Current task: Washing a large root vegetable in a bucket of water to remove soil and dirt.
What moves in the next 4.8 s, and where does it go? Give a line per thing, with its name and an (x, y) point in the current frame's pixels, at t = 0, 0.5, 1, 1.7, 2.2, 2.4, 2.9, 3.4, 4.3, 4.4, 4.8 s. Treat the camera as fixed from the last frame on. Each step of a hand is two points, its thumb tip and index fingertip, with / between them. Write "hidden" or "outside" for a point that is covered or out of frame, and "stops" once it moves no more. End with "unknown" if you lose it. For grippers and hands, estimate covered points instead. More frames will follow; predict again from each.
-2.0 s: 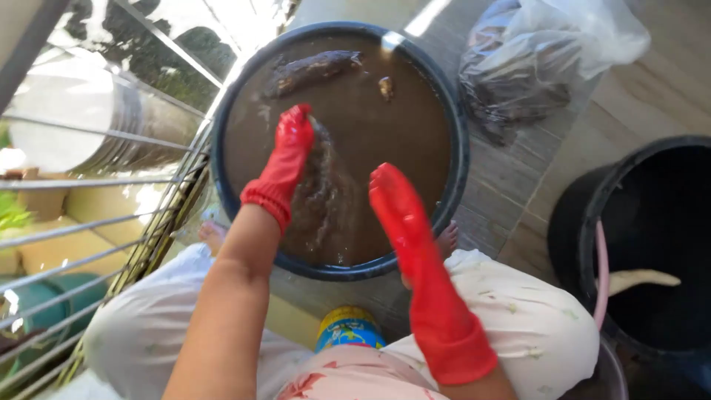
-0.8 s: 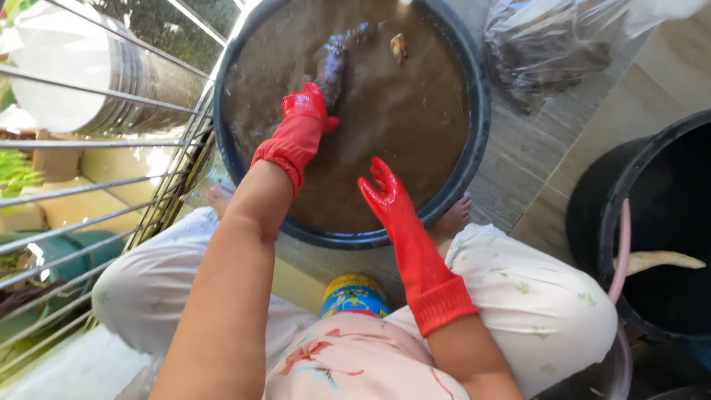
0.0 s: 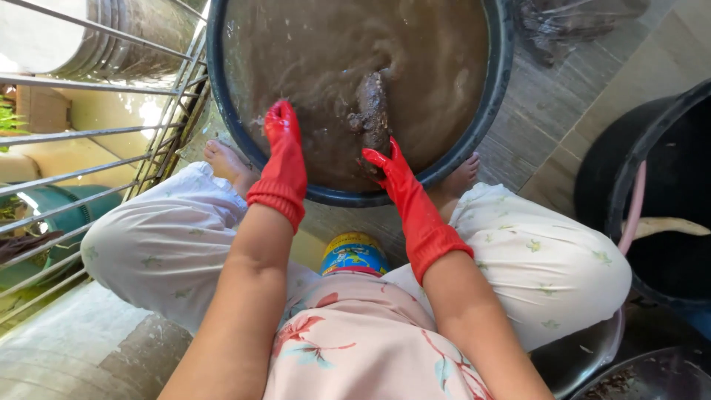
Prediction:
large brown cassava root: (374, 120) (368, 123) (368, 126) (360, 133) (367, 126) (371, 125) (382, 120) (368, 128) (356, 122) (356, 122) (357, 128)
left hand: (290, 107)/(287, 101) (366, 123)/(360, 97) (362, 122)/(360, 108) (307, 118)/(305, 118) (363, 117)/(351, 91) (379, 113)/(368, 93) (340, 94)/(342, 88) (365, 109)/(360, 89) (329, 114)/(333, 113) (311, 110)/(319, 103) (345, 114)/(358, 109)
right hand: (358, 148)/(377, 131) (356, 142)/(367, 132) (355, 140)/(363, 134) (344, 156)/(374, 147) (364, 132)/(361, 139) (378, 128)/(362, 141) (394, 127)/(370, 139) (368, 134)/(363, 138) (354, 142)/(364, 125) (358, 140)/(367, 125) (347, 152)/(363, 132)

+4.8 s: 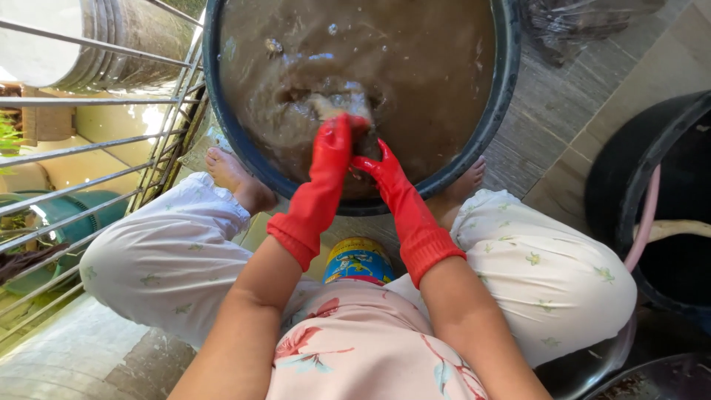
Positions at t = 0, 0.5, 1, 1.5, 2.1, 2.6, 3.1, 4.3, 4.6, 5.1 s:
large brown cassava root: (360, 136) (347, 141) (352, 140) (359, 157) (370, 165) (359, 161) (365, 160) (355, 165) (371, 157) (368, 151)
left hand: (347, 122)/(361, 116) (370, 114)/(347, 106) (303, 64)/(299, 72) (400, 114)/(344, 92) (300, 64)/(316, 57) (369, 89)/(329, 75) (308, 75)/(324, 64) (325, 107)/(328, 102) (304, 75)/(329, 51) (363, 108)/(354, 103)
right hand: (350, 160)/(366, 139) (343, 197)/(362, 158) (351, 217)/(363, 184) (341, 222)/(367, 171) (398, 220)/(366, 204) (356, 236)/(390, 180) (351, 247)/(365, 197) (348, 241)/(380, 174) (369, 233)/(367, 198) (350, 221)/(386, 169)

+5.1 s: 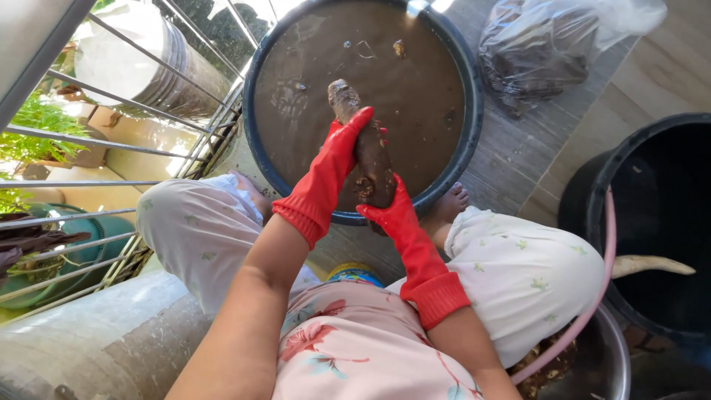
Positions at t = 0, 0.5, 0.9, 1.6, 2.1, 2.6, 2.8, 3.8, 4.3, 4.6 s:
large brown cassava root: (370, 150) (365, 148) (369, 148) (360, 146) (354, 149) (347, 143) (342, 143) (359, 143) (361, 150) (364, 147)
left hand: (369, 109)/(360, 115) (369, 112)/(340, 116) (307, 124)/(302, 117) (377, 144)/(349, 119) (332, 94)/(338, 102) (336, 89)/(328, 86) (318, 76)/(331, 88) (381, 146)/(358, 120) (327, 87)/(325, 91) (332, 88)/(330, 97)
right hand: (353, 209)/(384, 172) (350, 197)/(380, 162) (351, 190)/(384, 167) (349, 187)/(377, 149) (348, 204)/(375, 164) (350, 202)/(376, 164) (349, 199)/(372, 158) (349, 191)/(377, 158) (355, 201)/(364, 174) (394, 184)/(369, 181)

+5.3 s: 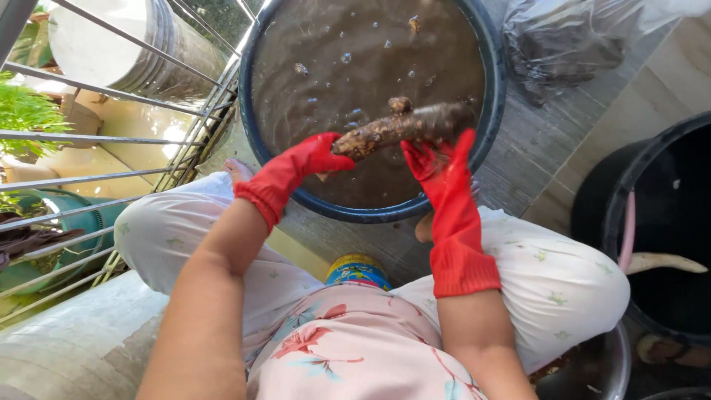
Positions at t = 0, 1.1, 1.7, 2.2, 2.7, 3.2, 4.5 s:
large brown cassava root: (394, 129) (361, 141) (381, 137) (387, 144) (385, 153) (386, 155) (377, 136)
left hand: (352, 167)/(343, 149) (381, 173)/(357, 169) (363, 193)/(360, 182) (371, 204)/(366, 183) (366, 212)/(365, 185) (366, 214)/(367, 185) (367, 192)/(366, 190)
right hand: (470, 137)/(432, 129) (371, 104)/(390, 87) (447, 73)/(423, 58) (401, 86)/(445, 67) (428, 104)/(428, 76) (451, 89)/(427, 87) (369, 140)/(373, 138)

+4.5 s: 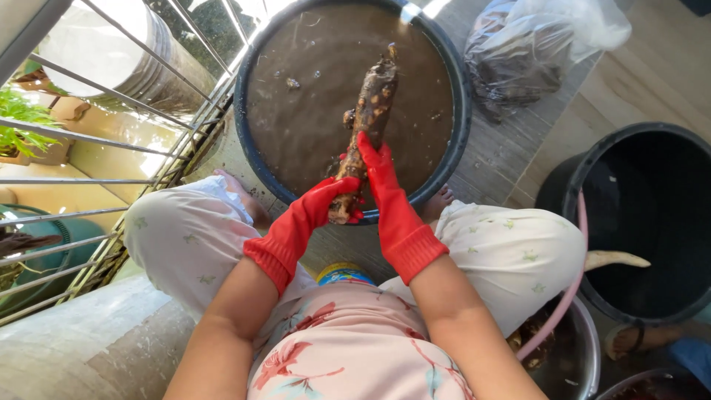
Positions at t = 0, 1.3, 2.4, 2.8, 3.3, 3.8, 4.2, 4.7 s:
large brown cassava root: (366, 131) (346, 134) (367, 139) (358, 145) (359, 148) (367, 145) (359, 148) (357, 153)
left hand: (357, 183)/(355, 184) (362, 174)/(337, 174) (353, 180)/(356, 186) (370, 185)/(344, 178) (354, 185)/(322, 160) (375, 196)/(353, 168) (357, 189)/(337, 166) (355, 188)/(338, 167)
right hand: (359, 133)/(361, 136) (422, 132)/(427, 127) (413, 88)/(390, 82) (401, 108)/(388, 105) (385, 103)/(391, 103) (393, 94)/(390, 95) (355, 110)/(386, 98) (358, 114)/(370, 103)

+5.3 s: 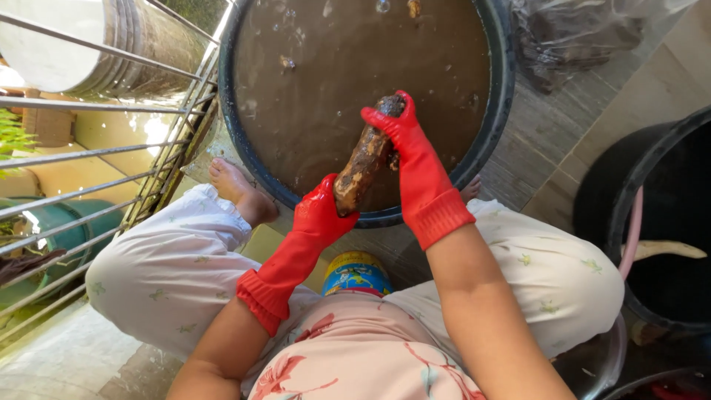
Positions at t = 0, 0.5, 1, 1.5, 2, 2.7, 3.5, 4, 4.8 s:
large brown cassava root: (366, 159) (368, 159) (355, 149) (369, 153) (362, 149) (371, 155) (339, 151) (349, 149) (385, 155)
left hand: (362, 219)/(342, 186) (367, 218)/(342, 179) (367, 201)/(336, 167) (367, 210)/(348, 170) (379, 212)/(355, 182) (367, 209)/(364, 197) (346, 177)/(349, 181) (358, 184)/(358, 185) (385, 223)/(362, 175)
right hand: (359, 111)/(390, 95) (434, 101)/(420, 110) (364, 117)/(360, 115) (376, 84)/(381, 85) (399, 94)/(373, 95) (404, 92)/(409, 85) (423, 119)/(417, 115) (367, 107)/(387, 84) (436, 84)/(418, 83)

